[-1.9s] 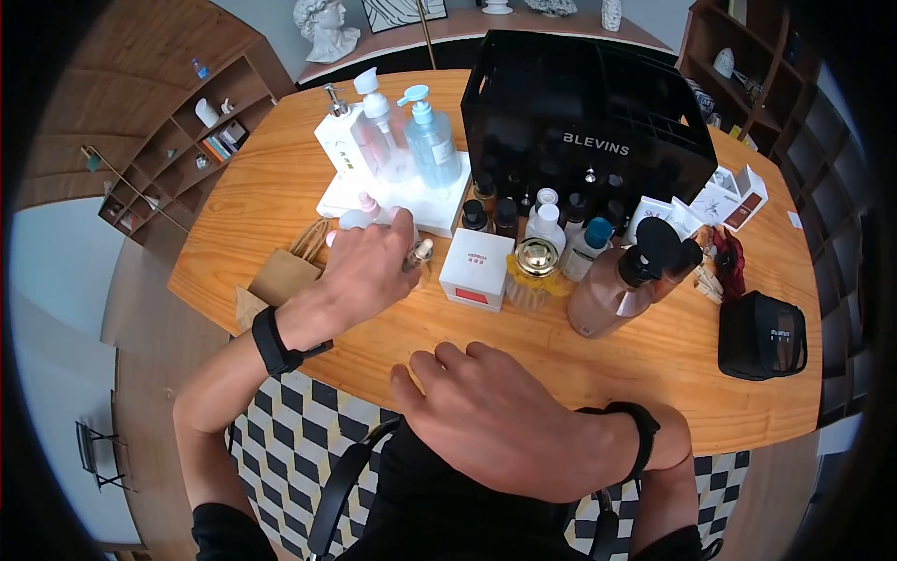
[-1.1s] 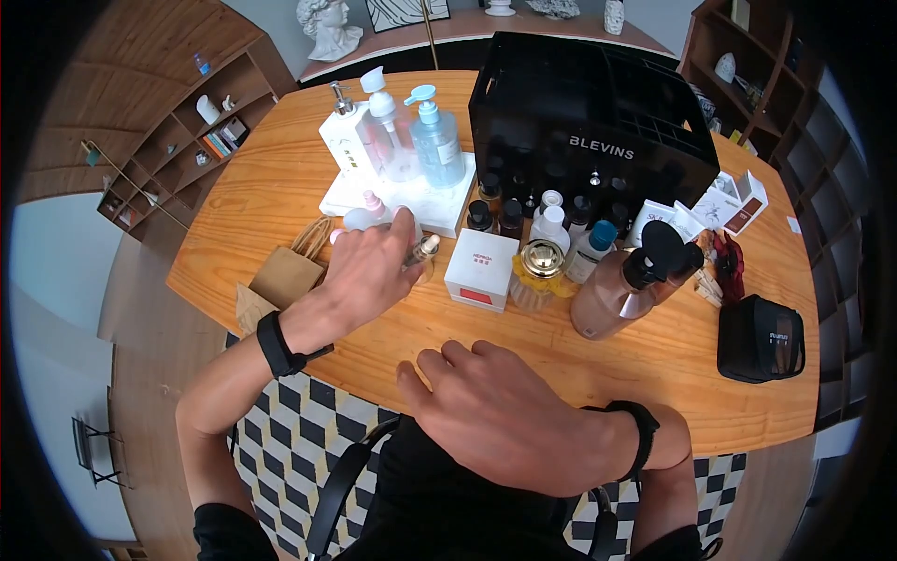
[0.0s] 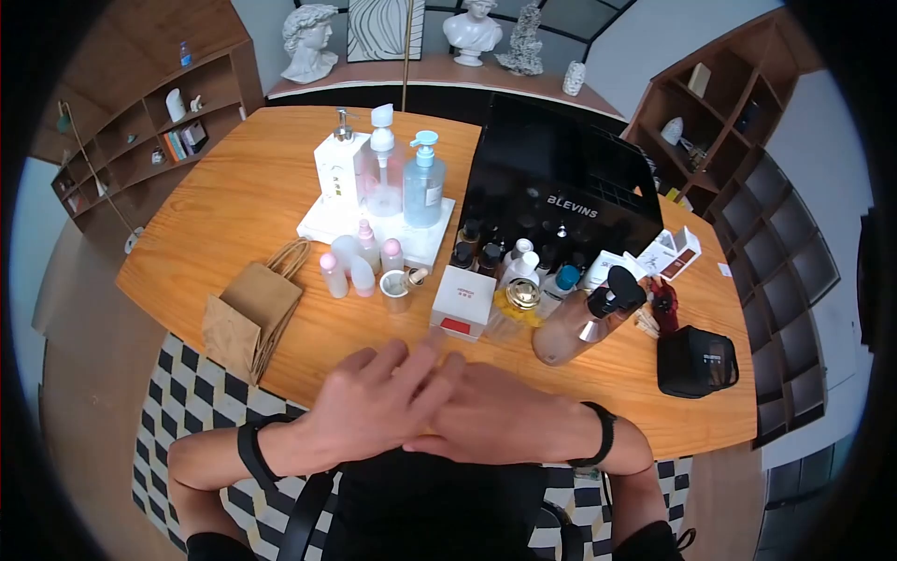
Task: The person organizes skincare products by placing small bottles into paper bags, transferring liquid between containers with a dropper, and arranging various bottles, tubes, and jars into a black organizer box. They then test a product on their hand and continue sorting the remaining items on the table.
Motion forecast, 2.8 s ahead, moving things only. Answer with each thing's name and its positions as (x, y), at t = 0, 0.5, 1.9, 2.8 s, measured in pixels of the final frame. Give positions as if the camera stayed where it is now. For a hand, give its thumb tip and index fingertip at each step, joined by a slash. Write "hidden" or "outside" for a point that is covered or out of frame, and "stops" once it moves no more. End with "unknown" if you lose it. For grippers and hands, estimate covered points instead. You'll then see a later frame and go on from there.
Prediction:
left hand: (425, 390)/(444, 357) (480, 452)/(509, 415) (477, 491)/(467, 467) (520, 520)/(530, 503)
right hand: (424, 444)/(418, 409) (452, 481)/(459, 461) (460, 449)/(462, 411) (522, 420)/(519, 403)

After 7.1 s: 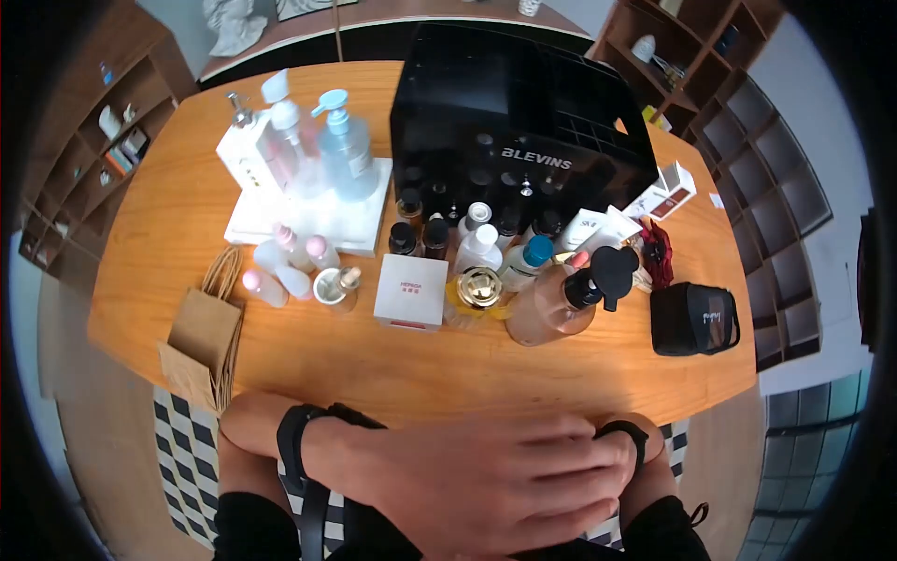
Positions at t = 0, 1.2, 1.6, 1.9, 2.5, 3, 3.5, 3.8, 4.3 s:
left hand: (541, 559)/(604, 494) outside/(579, 543) outside/(578, 535) outside/(581, 541) outside/(582, 539) outside/(615, 560) outside/(617, 536) (552, 548)/(611, 506) (523, 539)/(553, 520)

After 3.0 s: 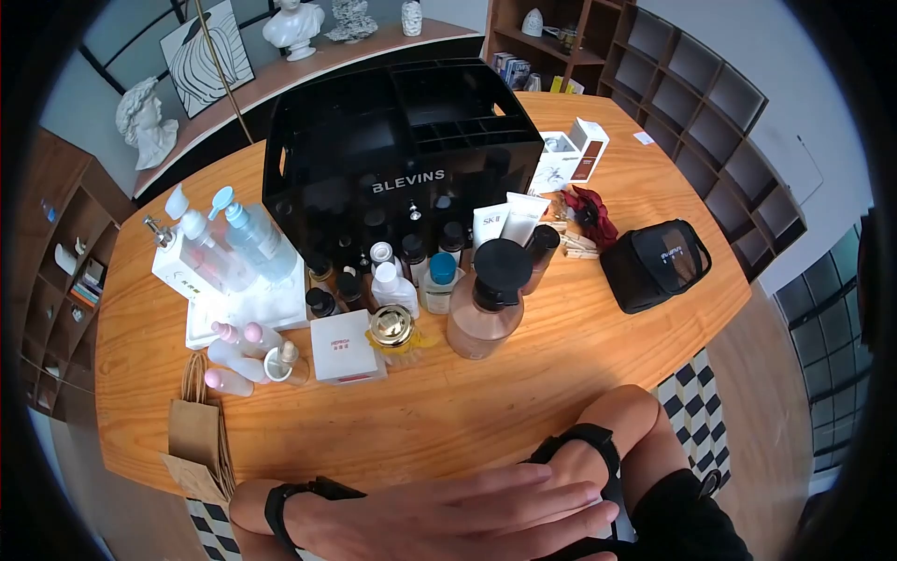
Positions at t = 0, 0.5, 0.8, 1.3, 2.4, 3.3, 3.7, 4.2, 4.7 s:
large brown pump bottle: (485, 311) (485, 311) (485, 311) (485, 311) (517, 325) (444, 68) (429, 76) stops
left hand: outside outside/(599, 536) (533, 560)/(573, 510) (501, 556)/(521, 533) outside/(508, 546) outside/(514, 550) outside/(516, 543) outside/(518, 555) outside/(514, 556)
right hand: (521, 542)/(515, 546) (610, 526)/(617, 540) (467, 412)/(470, 397) (518, 354)/(535, 352) (534, 299)/(546, 278) (442, 25)/(466, 31) (423, 43)/(440, 29) (422, 50)/(438, 35) (550, 176)/(561, 177)

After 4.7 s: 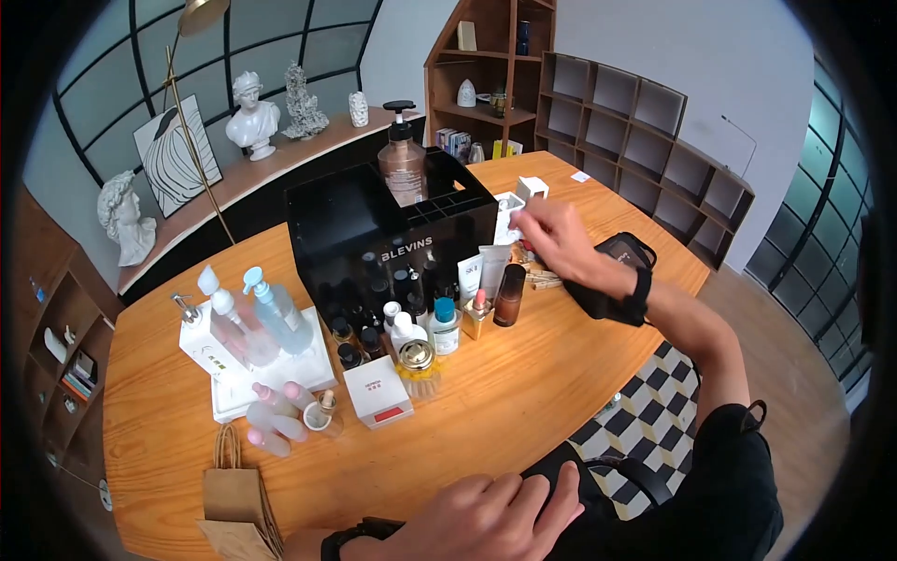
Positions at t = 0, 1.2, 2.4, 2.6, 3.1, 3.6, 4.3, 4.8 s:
slim amber bottle with dark cap: (509, 296) (447, 155) (433, 162) stops
gold lipstick with pink tip: (476, 316) (476, 316) (474, 315) (476, 317) (493, 234) (443, 171) (448, 178) (448, 178)
left hand: (561, 510)/(564, 471) (566, 491)/(561, 455) (550, 480)/(545, 448) (551, 468)/(549, 443) (556, 475)/(554, 446) (546, 473)/(546, 449) (546, 465)/(542, 442) (536, 463)/(533, 447)
right hand: (506, 224)/(514, 224) (443, 135)/(460, 123) (481, 305)/(488, 295) (484, 310)/(489, 301) (507, 212)/(504, 214) (456, 156)/(464, 155) (455, 184)/(462, 190) (531, 429)/(522, 411)

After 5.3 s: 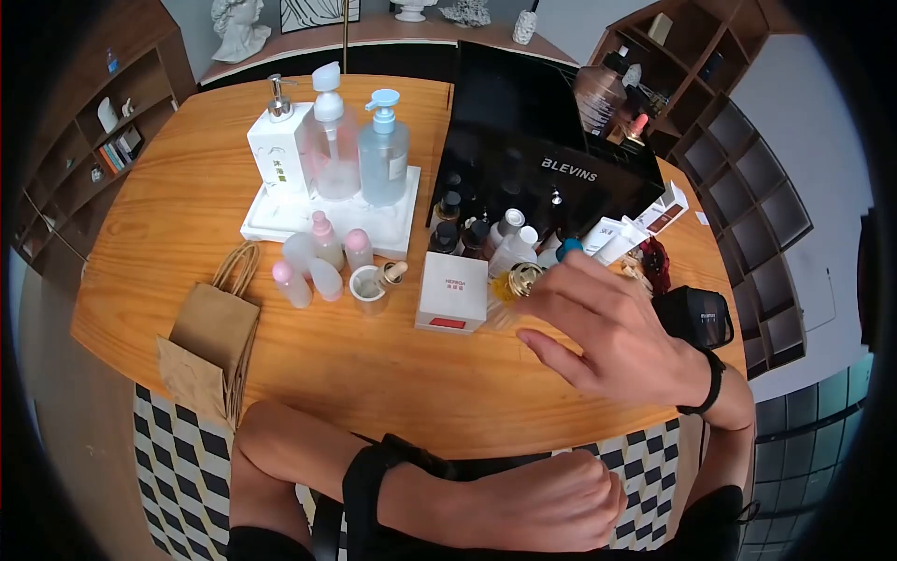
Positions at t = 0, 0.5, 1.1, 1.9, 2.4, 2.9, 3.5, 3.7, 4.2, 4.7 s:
white box with red label: (453, 292) (441, 294) (438, 296) (443, 350) (521, 49) (484, 74) stops
left hand: (587, 510)/(575, 493) (589, 518)/(587, 494) (594, 556)/(572, 536) (591, 511)/(611, 474) (602, 515)/(615, 481) (602, 522)/(616, 483) (602, 514)/(632, 478) (601, 506)/(634, 472) (594, 509)/(607, 482) (598, 525)/(620, 490)
right hand: (527, 347)/(529, 321) (447, 323)/(473, 288) (448, 325)/(467, 290) (451, 386)/(461, 337) (526, 89)/(555, 38) (485, 94)/(493, 60) (498, 80)/(491, 63) (500, 80)/(496, 67) (533, 226)/(550, 223) (520, 286)/(533, 257)

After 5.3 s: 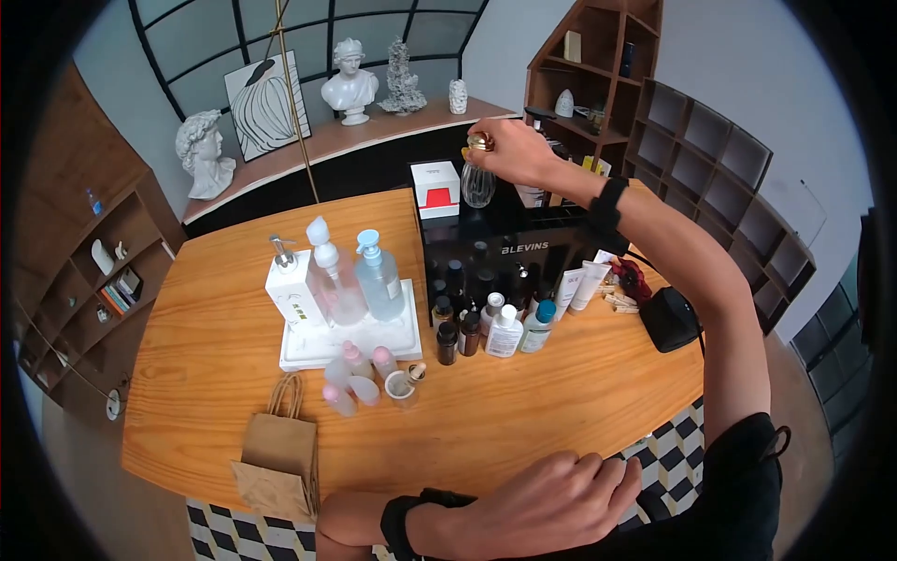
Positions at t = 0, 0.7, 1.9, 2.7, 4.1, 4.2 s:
clear bottle with teal cap: (537, 328) (537, 328) (548, 212) (487, 184) stops
white bottle with white cap: (505, 331) (505, 331) (505, 331) (505, 331) (515, 199) (506, 190)
left hand: (614, 497)/(622, 465) (614, 482)/(621, 450) (600, 472)/(612, 445) (607, 480)/(619, 448) stops
right hand: (473, 153)/(477, 139) (458, 151)/(473, 139) (553, 175)/(548, 158) (490, 160)/(491, 142) (528, 170)/(527, 141) (515, 159)/(513, 137)

